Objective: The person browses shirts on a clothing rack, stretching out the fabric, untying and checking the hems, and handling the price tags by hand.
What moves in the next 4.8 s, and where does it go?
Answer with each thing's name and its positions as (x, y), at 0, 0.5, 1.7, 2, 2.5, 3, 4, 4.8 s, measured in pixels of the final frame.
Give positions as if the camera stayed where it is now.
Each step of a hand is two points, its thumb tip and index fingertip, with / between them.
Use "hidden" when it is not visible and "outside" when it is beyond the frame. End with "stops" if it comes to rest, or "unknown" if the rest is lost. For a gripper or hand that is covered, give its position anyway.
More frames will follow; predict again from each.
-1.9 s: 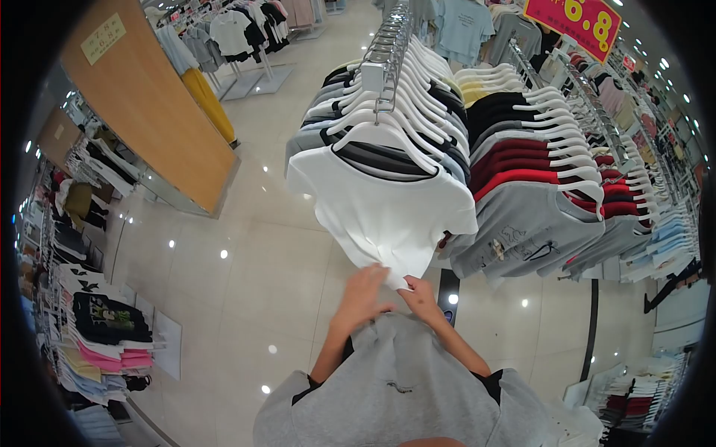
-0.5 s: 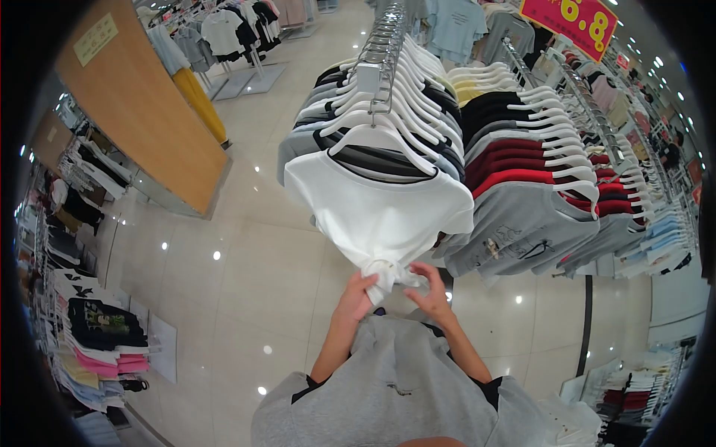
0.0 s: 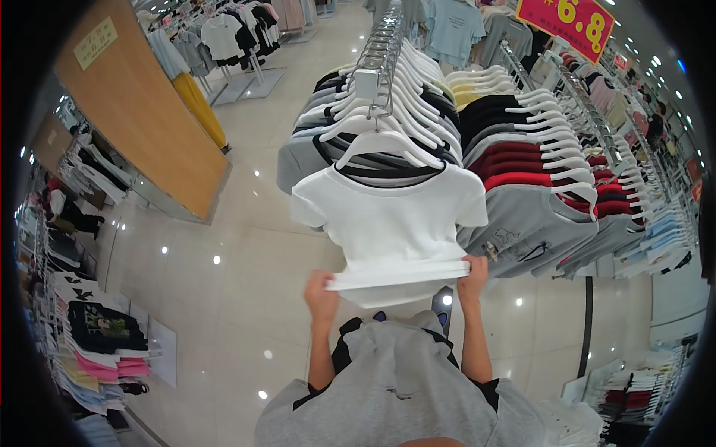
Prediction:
white short-sleeved T-shirt: (394, 229) (377, 228) (393, 227) (386, 220) (386, 224) (389, 231) (395, 231) (379, 214)
left hand: (329, 284)/(330, 279) (321, 268)/(327, 265) (409, 291)/(407, 278) (403, 281)/(408, 275) (423, 289)/(428, 279) (448, 320)/(442, 316) (401, 276)/(411, 275) (393, 265)/(389, 270)
right hand: (466, 268)/(465, 259) (438, 278)/(435, 269) (416, 296)/(421, 286) (420, 288)/(422, 282) (415, 281)/(408, 276) (413, 279)/(410, 272) (387, 291)/(384, 278) (395, 292)/(403, 276)

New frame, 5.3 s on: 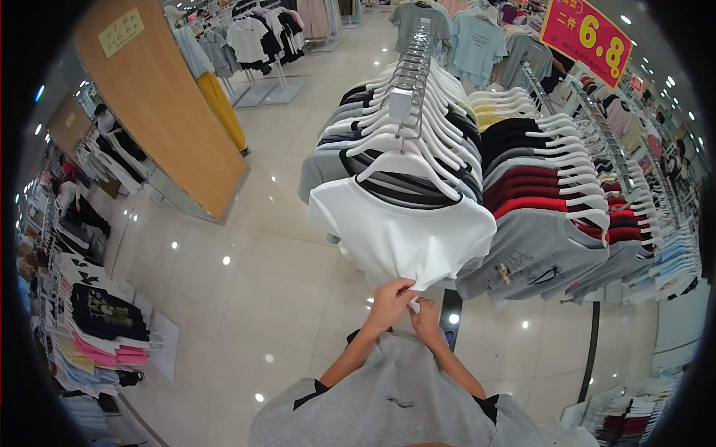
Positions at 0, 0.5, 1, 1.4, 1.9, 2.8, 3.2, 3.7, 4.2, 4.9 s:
gray printed T-shirt with bow: (533, 257) (533, 257) (533, 257) (533, 257) (533, 257) (533, 257) (533, 257) (541, 254) (548, 252) (538, 253)
left hand: (415, 291)/(413, 285) (415, 296)/(407, 294) (409, 289)/(408, 289) (419, 303)/(410, 290) (390, 309)/(390, 301) (399, 311)/(402, 306) (395, 313)/(390, 315) (442, 303)/(438, 301) (513, 266)/(498, 241) (494, 249)/(461, 243)
right hand: (413, 309)/(415, 303) (406, 304)/(411, 299) (409, 304)/(412, 298) (414, 291)/(411, 288) (420, 286)/(415, 283) (409, 293)/(411, 289) (426, 288)/(426, 286) (533, 281)/(540, 278) (548, 271)/(560, 267) (548, 274)/(560, 273)

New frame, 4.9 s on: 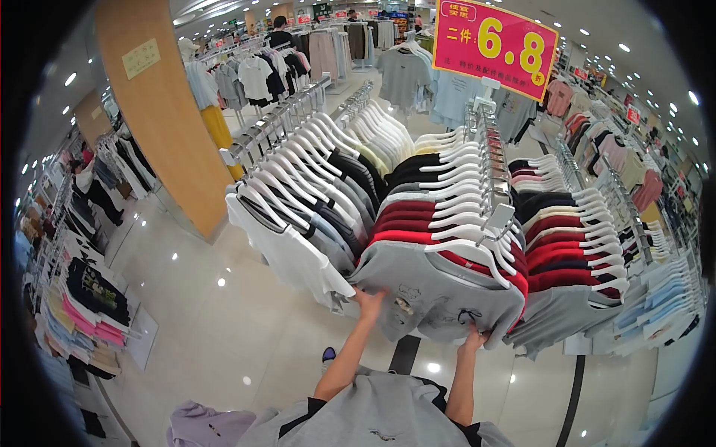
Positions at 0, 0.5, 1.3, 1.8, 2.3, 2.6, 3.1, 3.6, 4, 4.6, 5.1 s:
gray printed T-shirt with bow: (436, 295) (437, 299) (434, 303) (433, 303) (437, 313) (435, 310) (438, 310) (438, 307) (436, 310) (458, 317) (463, 308)
left hand: (388, 287)/(357, 277) (375, 303)/(374, 299) (390, 339)/(386, 334) (382, 323)/(387, 325) (416, 356)/(417, 350) (387, 334)/(394, 330) (422, 342)/(425, 343) (430, 352)/(431, 345) (429, 354)/(430, 357) (419, 270)/(414, 253) (395, 269)/(392, 257)
right hand: (470, 323)/(491, 322) (472, 329)/(483, 326) (433, 355)/(439, 351) (444, 349)/(441, 345) (429, 351)/(427, 350) (482, 341)/(477, 341) (411, 378)/(420, 355) (428, 351)/(435, 344) (433, 356)/(435, 348) (433, 353)/(437, 338) (515, 299)/(529, 284)

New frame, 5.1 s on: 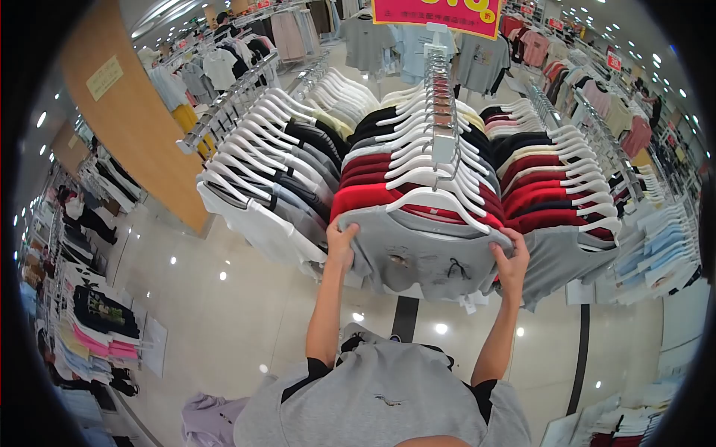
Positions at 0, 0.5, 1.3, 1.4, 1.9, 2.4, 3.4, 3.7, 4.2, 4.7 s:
gray printed T-shirt with bow: (425, 257) (411, 272) (413, 259) (414, 258) (412, 264) (401, 266) (418, 262) (416, 262) (412, 260) (411, 257)
left hand: (360, 227)/(357, 215) (379, 304)/(373, 300) (411, 303)/(405, 301) (420, 307)/(417, 303) (418, 331)/(417, 318) (412, 335)/(410, 321) (428, 298)/(425, 290) (375, 284)/(376, 278) (419, 302)/(418, 299) (407, 304)/(407, 295)
right hand: (492, 245)/(505, 227) (436, 311)/(440, 309) (414, 308)/(419, 312) (407, 310)/(409, 305) (420, 305)/(423, 301) (428, 293)/(423, 289) (432, 312)/(429, 302) (458, 310)/(453, 304) (408, 315)/(415, 305) (402, 319)/(409, 311)

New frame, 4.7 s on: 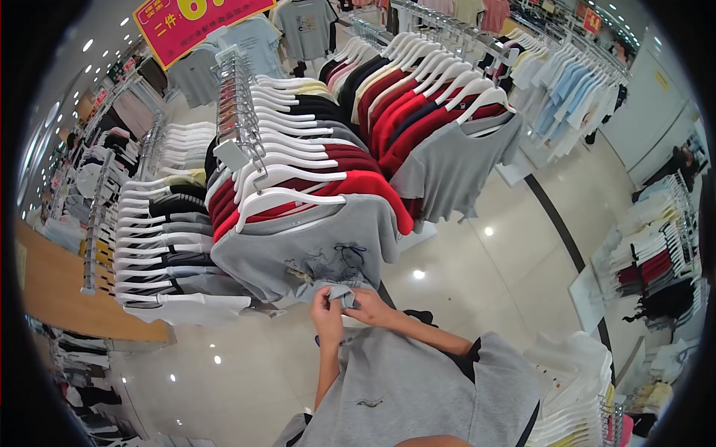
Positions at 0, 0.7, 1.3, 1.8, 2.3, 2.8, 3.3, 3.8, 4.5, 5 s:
gray printed T-shirt with bow: (311, 253) (312, 254) (318, 255) (318, 250) (332, 249) (320, 259) (317, 257) (319, 255) (315, 260) (314, 263)
left hand: (337, 296)/(332, 287) (322, 293)/(326, 295) (241, 313)/(242, 306) (355, 297)/(350, 290) (343, 297)/(327, 284) (306, 301)/(303, 291) (334, 298)/(335, 296) (353, 305)/(343, 289) (320, 334)/(323, 326) (283, 317)/(283, 312)
right hand: (342, 312)/(344, 300) (400, 262)/(396, 252) (449, 242)/(449, 233) (362, 292)/(364, 288) (388, 277)/(388, 276) (442, 236)/(446, 233) (366, 279)/(353, 266) (363, 291)/(349, 279) (355, 282)/(347, 286) (364, 317)/(362, 313)

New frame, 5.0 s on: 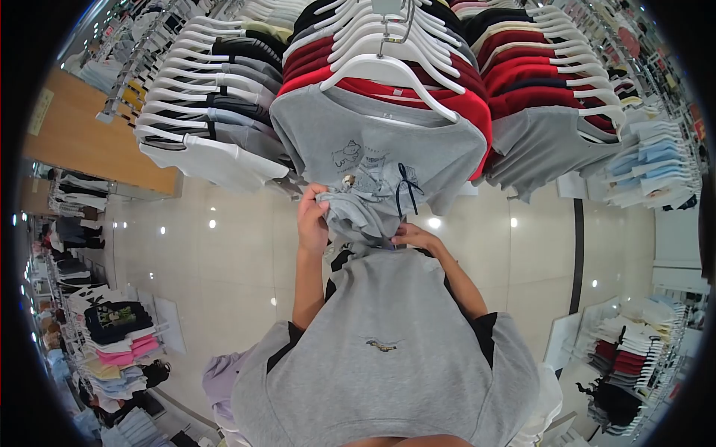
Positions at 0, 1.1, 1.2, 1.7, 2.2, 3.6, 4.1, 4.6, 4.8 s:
gray printed T-shirt with bow: (375, 162) (393, 157) (393, 155) stops
white paper price tags: hidden (430, 228) (423, 226) (399, 233) (388, 231) (390, 212) (385, 208) (392, 200) (394, 194)
left hand: (326, 203)/(326, 198) (411, 239)/(404, 222) (412, 230)/(403, 214) (383, 204)/(379, 205) (386, 206)/(392, 206) (377, 198)/(385, 194) (365, 195)/(374, 192) (386, 196)/(391, 192) (377, 193)/(386, 191)
right hand: (391, 239)/(389, 235) (436, 210)/(431, 192) (428, 207)/(422, 189) (412, 210)/(408, 199) (400, 215)/(399, 201) (404, 228)/(408, 213) (405, 227)/(411, 236) (398, 232)/(398, 236) (416, 219)/(417, 224)

